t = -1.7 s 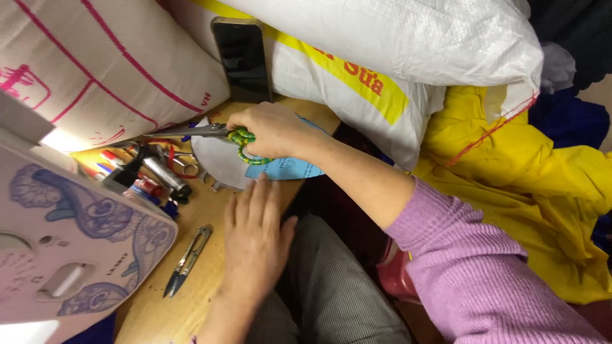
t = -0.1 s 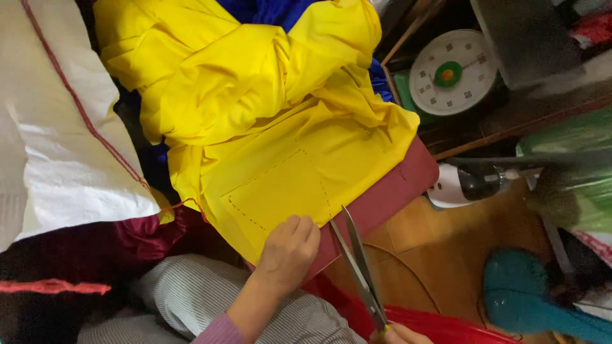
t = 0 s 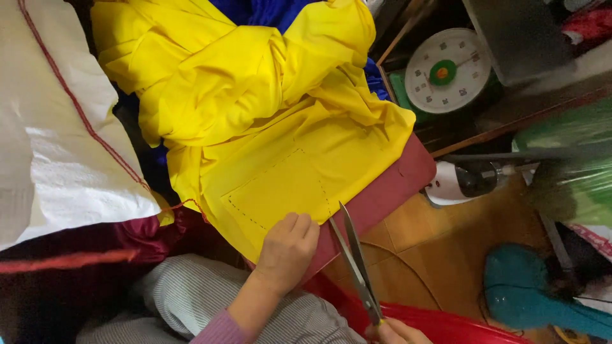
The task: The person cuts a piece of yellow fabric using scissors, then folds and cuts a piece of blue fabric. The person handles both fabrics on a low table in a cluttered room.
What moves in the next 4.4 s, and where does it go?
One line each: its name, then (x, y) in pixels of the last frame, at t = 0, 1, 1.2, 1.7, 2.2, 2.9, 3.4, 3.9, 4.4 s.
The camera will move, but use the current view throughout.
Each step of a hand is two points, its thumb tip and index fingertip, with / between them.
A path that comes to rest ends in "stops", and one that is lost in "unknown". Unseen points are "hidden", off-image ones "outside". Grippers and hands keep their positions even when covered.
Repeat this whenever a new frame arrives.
scissors with green and yellow wrapped handles: (370, 291) (341, 272) (339, 271) (342, 269) (345, 266) (358, 261) (365, 260) (357, 254) (353, 251)
left hand: (309, 225)/(311, 233) (312, 229)/(310, 233) (312, 228)/(309, 233) (313, 227)/(308, 233) (305, 199)/(291, 167) stops

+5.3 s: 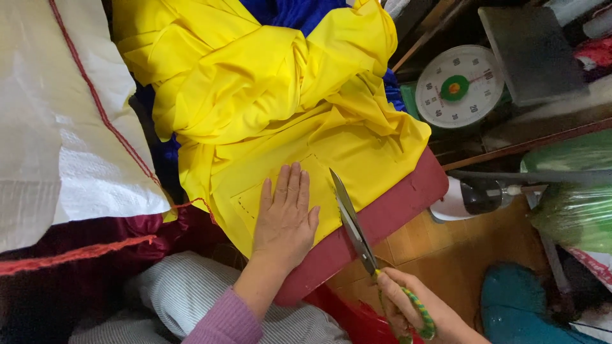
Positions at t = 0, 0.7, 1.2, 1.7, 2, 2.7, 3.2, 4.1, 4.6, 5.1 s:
scissors with green and yellow wrapped handles: (370, 260) (365, 247) (366, 235) (365, 229) (367, 225) (384, 196) (392, 128) (360, 119) (358, 117) (349, 124)
left hand: (318, 209)/(306, 173) (317, 208)/(305, 172) (318, 207)/(305, 171) (318, 207)/(305, 171) (318, 207)/(305, 171) (319, 207)/(304, 170) (337, 218)/(314, 183) (336, 221)/(307, 185) stops
right hand: (372, 275)/(377, 295) (366, 262)/(371, 282) (371, 249)/(381, 270) (369, 241)/(379, 261) (367, 237)/(379, 259) (400, 207)/(412, 222) (421, 137)/(408, 130) (388, 123)/(382, 122) (388, 121)/(386, 117) (380, 130)/(377, 123)

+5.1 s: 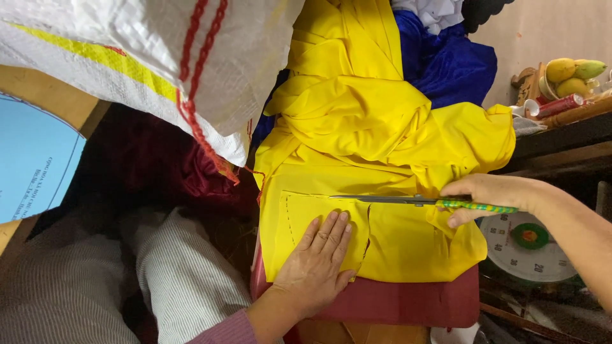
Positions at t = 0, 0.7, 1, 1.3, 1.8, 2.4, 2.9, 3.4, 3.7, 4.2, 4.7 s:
scissors with green and yellow wrapped handles: (420, 201) (405, 205) (400, 206) (395, 208) (382, 204) (374, 198) (402, 198) (443, 286) (415, 318) outside outside
large yellow fabric: (370, 146) (370, 146) (370, 146) (370, 146) (370, 146) (370, 146) (370, 146) (370, 146) (372, 152) (376, 168) (369, 165)
left hand: (356, 273)/(352, 226) (357, 274)/(352, 226) (357, 273)/(352, 226) (356, 273)/(352, 225) (356, 273)/(352, 226) (357, 273)/(352, 226) (355, 272)/(350, 227) (329, 257)/(328, 215) (268, 228)/(263, 199) (264, 282)/(253, 260) (273, 284)/(270, 289)
right hand: (447, 225)/(445, 217) (428, 227)/(435, 225) (421, 232)/(435, 224) (415, 233)/(434, 224) (400, 229)/(422, 219) (391, 225)/(415, 210) (424, 228)/(440, 223) (455, 323)/(470, 335) outside outside outside

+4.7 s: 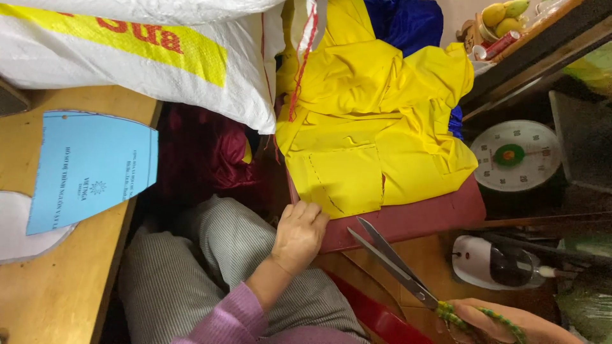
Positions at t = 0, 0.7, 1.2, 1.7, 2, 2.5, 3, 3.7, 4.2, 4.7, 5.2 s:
scissors with green and yellow wrapped handles: (424, 295) (405, 258) (405, 256) (399, 263) (395, 269) (383, 258) (380, 260) (370, 258) (364, 253) (358, 246) (350, 239)
right hand: (449, 301)/(438, 306) (422, 269)/(426, 289) (413, 267)/(429, 282) (408, 276)/(419, 292) (407, 279)/(416, 298) (392, 270)/(403, 290) (389, 274)/(395, 291) (381, 266)/(379, 293) (371, 262)/(370, 287) (364, 253)/(366, 278) (355, 247)/(354, 273)

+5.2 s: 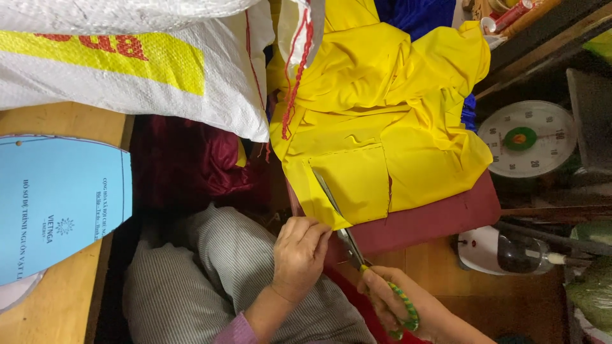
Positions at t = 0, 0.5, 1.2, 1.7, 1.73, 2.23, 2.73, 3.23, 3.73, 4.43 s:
scissors with green and yellow wrapped handles: (357, 258) (346, 252) (341, 250) (358, 277) (359, 278) (388, 287) (398, 267) (431, 235) (430, 192) (400, 165)
large yellow fabric: (378, 101) (377, 102) (378, 101) (378, 96) (379, 95) (382, 93) (379, 89) (380, 95) stops
small yellow fabric cutout: hidden (355, 184) (355, 184) (355, 184) (355, 184) (355, 184) (355, 184) (348, 177) (353, 203) (353, 207)
left hand: (329, 229)/(325, 228) (328, 229)/(325, 228) (325, 229)/(324, 228) (265, 172)/(268, 174) (265, 170)/(267, 171) (317, 142)/(318, 131) (311, 156)/(323, 142) (348, 220)/(361, 214) (352, 244)/(365, 239) (363, 247)/(368, 234)
right hand: (362, 268)/(362, 296) (353, 259)/(348, 289) (349, 255)/(343, 288) (380, 295)/(361, 326) (382, 307)/(358, 326) (417, 300)/(383, 325) (424, 276)/(393, 301) (457, 249)/(427, 251) (450, 227)/(460, 210) (421, 202)/(427, 165)

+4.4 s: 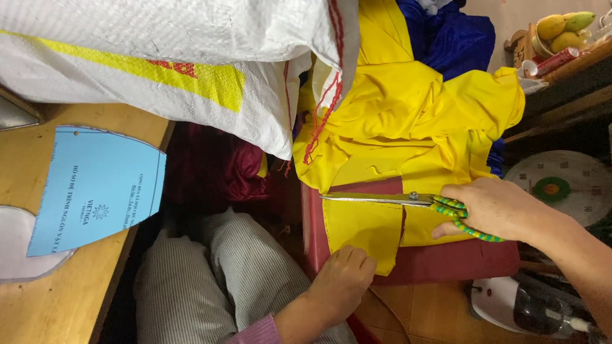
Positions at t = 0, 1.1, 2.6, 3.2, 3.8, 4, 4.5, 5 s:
scissors with green and yellow wrapped handles: (416, 199) (418, 202) (452, 287) (450, 330) (441, 327) (442, 325) (430, 307) (407, 291)
small yellow fabric cutout: (363, 232) (363, 235) (344, 226) (338, 248) (342, 245) stops
left hand: (368, 275)/(374, 262) (372, 283)/(375, 269) (328, 214)/(320, 210) (326, 258)/(318, 264) (344, 258)/(335, 225) (367, 257)/(359, 220) stops
right hand: (433, 239)/(444, 203) (436, 241)/(462, 207) (466, 303)/(477, 334) (495, 337)/outside (483, 333)/outside (482, 328)/outside (469, 309)/(440, 341) (453, 286)/(414, 330)

